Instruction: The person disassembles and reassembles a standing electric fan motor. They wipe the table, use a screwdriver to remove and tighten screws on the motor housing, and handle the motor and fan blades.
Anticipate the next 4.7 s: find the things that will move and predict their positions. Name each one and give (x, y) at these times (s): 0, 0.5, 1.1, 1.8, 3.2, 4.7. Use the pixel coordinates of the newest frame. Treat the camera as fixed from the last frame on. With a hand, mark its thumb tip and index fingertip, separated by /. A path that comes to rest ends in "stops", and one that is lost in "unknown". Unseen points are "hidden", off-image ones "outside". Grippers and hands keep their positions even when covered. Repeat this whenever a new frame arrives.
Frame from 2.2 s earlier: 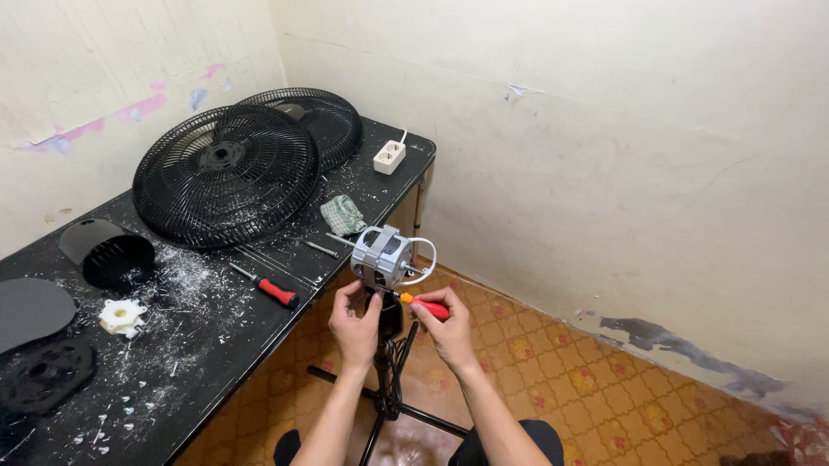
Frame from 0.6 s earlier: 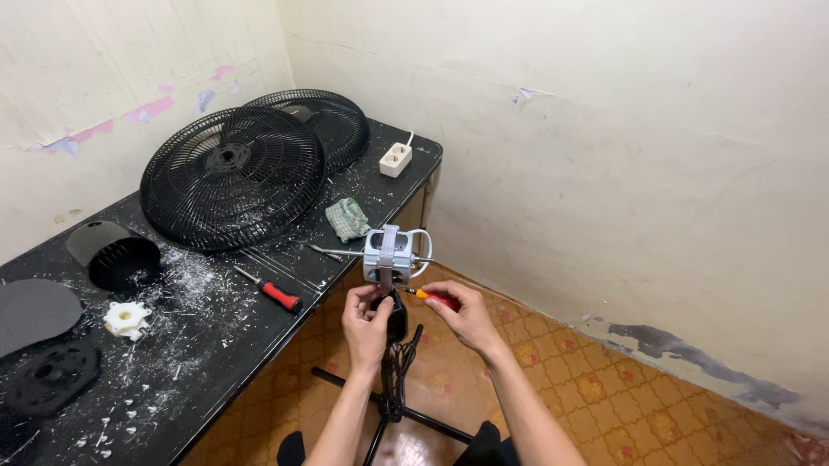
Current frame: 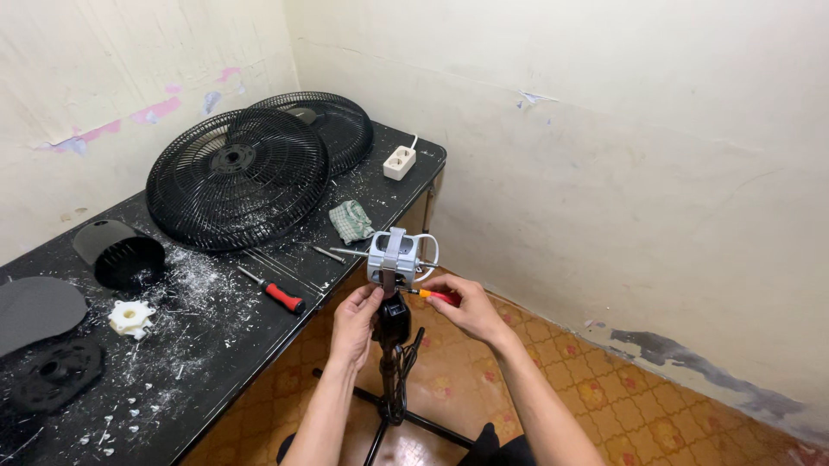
left hand: (378, 291)/(384, 285) (380, 290)/(385, 286) (384, 291)/(388, 291) (401, 296)/(378, 291) stops
right hand: (430, 298)/(427, 286) (432, 294)/(428, 283) (435, 299)/(435, 288) (440, 304)/(436, 293) (472, 294)/(469, 270) (469, 286)/(459, 273)

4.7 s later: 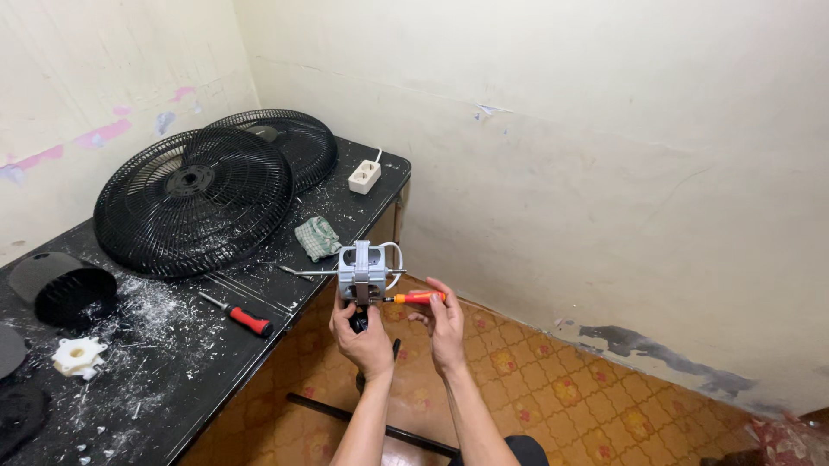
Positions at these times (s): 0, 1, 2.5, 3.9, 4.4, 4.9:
left hand: (370, 305)/(355, 306) (371, 312)/(357, 304) (358, 319)/(351, 309) (343, 305)/(345, 294) (345, 306)/(349, 298) (345, 314)/(346, 301)
right hand: (437, 294)/(427, 282) (420, 315)/(426, 295) (412, 298)/(410, 287) (409, 317)/(411, 303) (418, 301)/(416, 285) (420, 295)/(413, 288)

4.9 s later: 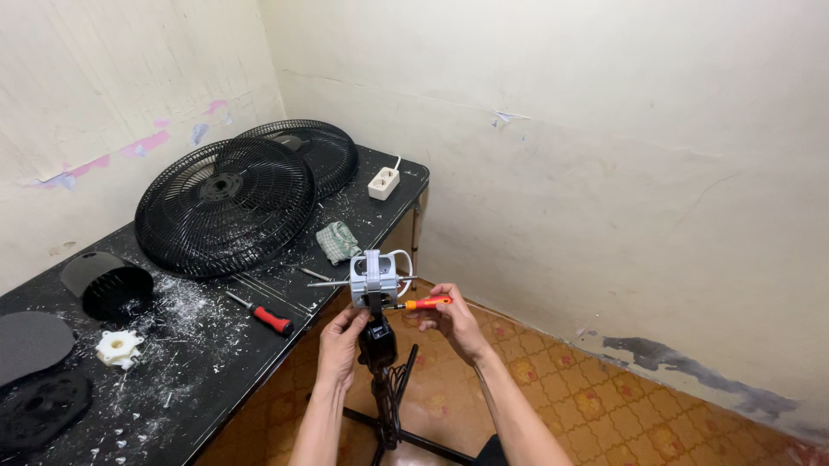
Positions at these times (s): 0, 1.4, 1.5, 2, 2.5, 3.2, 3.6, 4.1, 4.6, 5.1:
red and orange screwdriver: (424, 304) (425, 309) (424, 310) (426, 309) (426, 312) (417, 323) (406, 324) (406, 324) (379, 338) (380, 338)
silver fan motor on black stand: (373, 281) (375, 286) (375, 287) (377, 287) (372, 289) (369, 294) stops
left hand: (366, 315)/(367, 303) (367, 319)/(370, 316) (367, 319)/(369, 313) (368, 322)/(371, 318) (367, 324)/(368, 321) (361, 328)/(362, 321) (360, 333)/(361, 324) (356, 336)/(355, 324) (354, 341)/(344, 324) (346, 335)/(345, 322)
right hand: (439, 299)/(432, 292) (449, 296)/(432, 293) (454, 296)/(433, 295) (454, 299)/(441, 289) (449, 310)/(446, 287) (421, 333)/(422, 314) (409, 331)/(412, 319) (406, 332)/(413, 321) (386, 350)/(390, 329) (377, 344)/(386, 343)

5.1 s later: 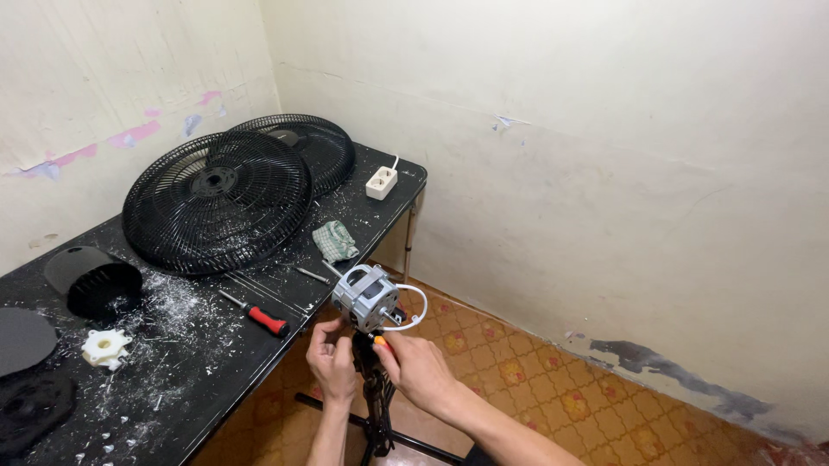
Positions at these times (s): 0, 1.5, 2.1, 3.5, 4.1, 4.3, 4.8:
red and orange screwdriver: (381, 342) (385, 361) (346, 381) (242, 353) (235, 352) stops
silver fan motor on black stand: (365, 300) (367, 304) (355, 306) (359, 306) (355, 308) (369, 293) (380, 267)
left hand: (343, 337)/(343, 323) (336, 318)/(341, 321) (337, 372)/(342, 369) (227, 337)/(223, 333) (217, 340)/(209, 337) stops
right hand: (378, 347)/(387, 346) (386, 370)/(387, 351) (351, 404)/(358, 370) (382, 372)/(389, 319) (362, 377)/(361, 331) (358, 360)/(370, 326) (349, 326)/(379, 316)

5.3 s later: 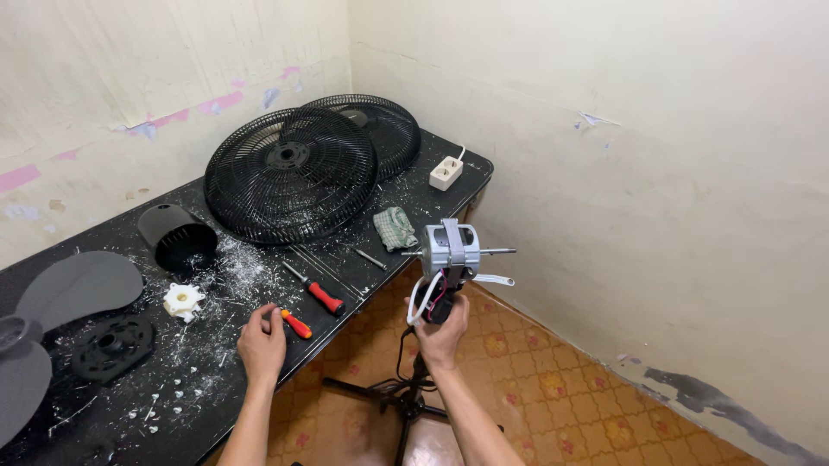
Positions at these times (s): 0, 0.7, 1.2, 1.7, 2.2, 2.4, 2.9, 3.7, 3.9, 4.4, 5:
silver fan motor on black stand: (449, 255) (416, 257) stops
small silver bolt: (224, 359) (224, 359) (224, 359) hidden hidden hidden (314, 330) (475, 325) (479, 335) (462, 323) (461, 318)
left hand: (277, 312)/(273, 309) (276, 309)/(272, 306) (266, 323)/(260, 324) (228, 368)/(207, 366) (227, 363)/(207, 367) (219, 360)/(207, 363) (308, 343)/(301, 339) (445, 309)/(484, 294) (439, 295)/(505, 277) (428, 279)/(492, 258) (415, 275)/(488, 249)
right hand: (413, 308)/(440, 298) (387, 316)/(414, 287) (387, 351)/(388, 342) (281, 376)/(272, 368) (280, 383)/(272, 375) (284, 385)/(277, 378) (329, 336)/(326, 316) (483, 347)/(492, 336) (485, 359)/(492, 347) (465, 394)/(477, 357) (430, 413)/(431, 406)

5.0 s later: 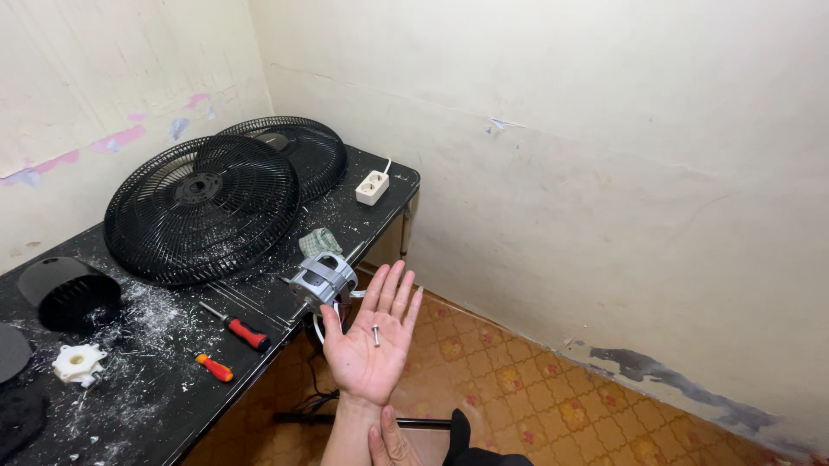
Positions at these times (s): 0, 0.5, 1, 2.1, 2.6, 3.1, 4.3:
small silver bolt: (376, 335) (379, 350) (364, 375) hidden (365, 360) hidden (357, 358)
left hand: (318, 300)/(388, 264) (311, 319)/(386, 275) (295, 320)/(366, 278) (369, 353)/(385, 337) (363, 371)/(369, 359) (338, 374)/(341, 383) (314, 353)/(331, 357)
right hand: (369, 434)/(367, 427) (371, 368)/(387, 350) (377, 385)/(372, 374) (382, 369)/(384, 351) (383, 385)/(370, 360) (354, 399)/(345, 375) (357, 367)/(355, 357)

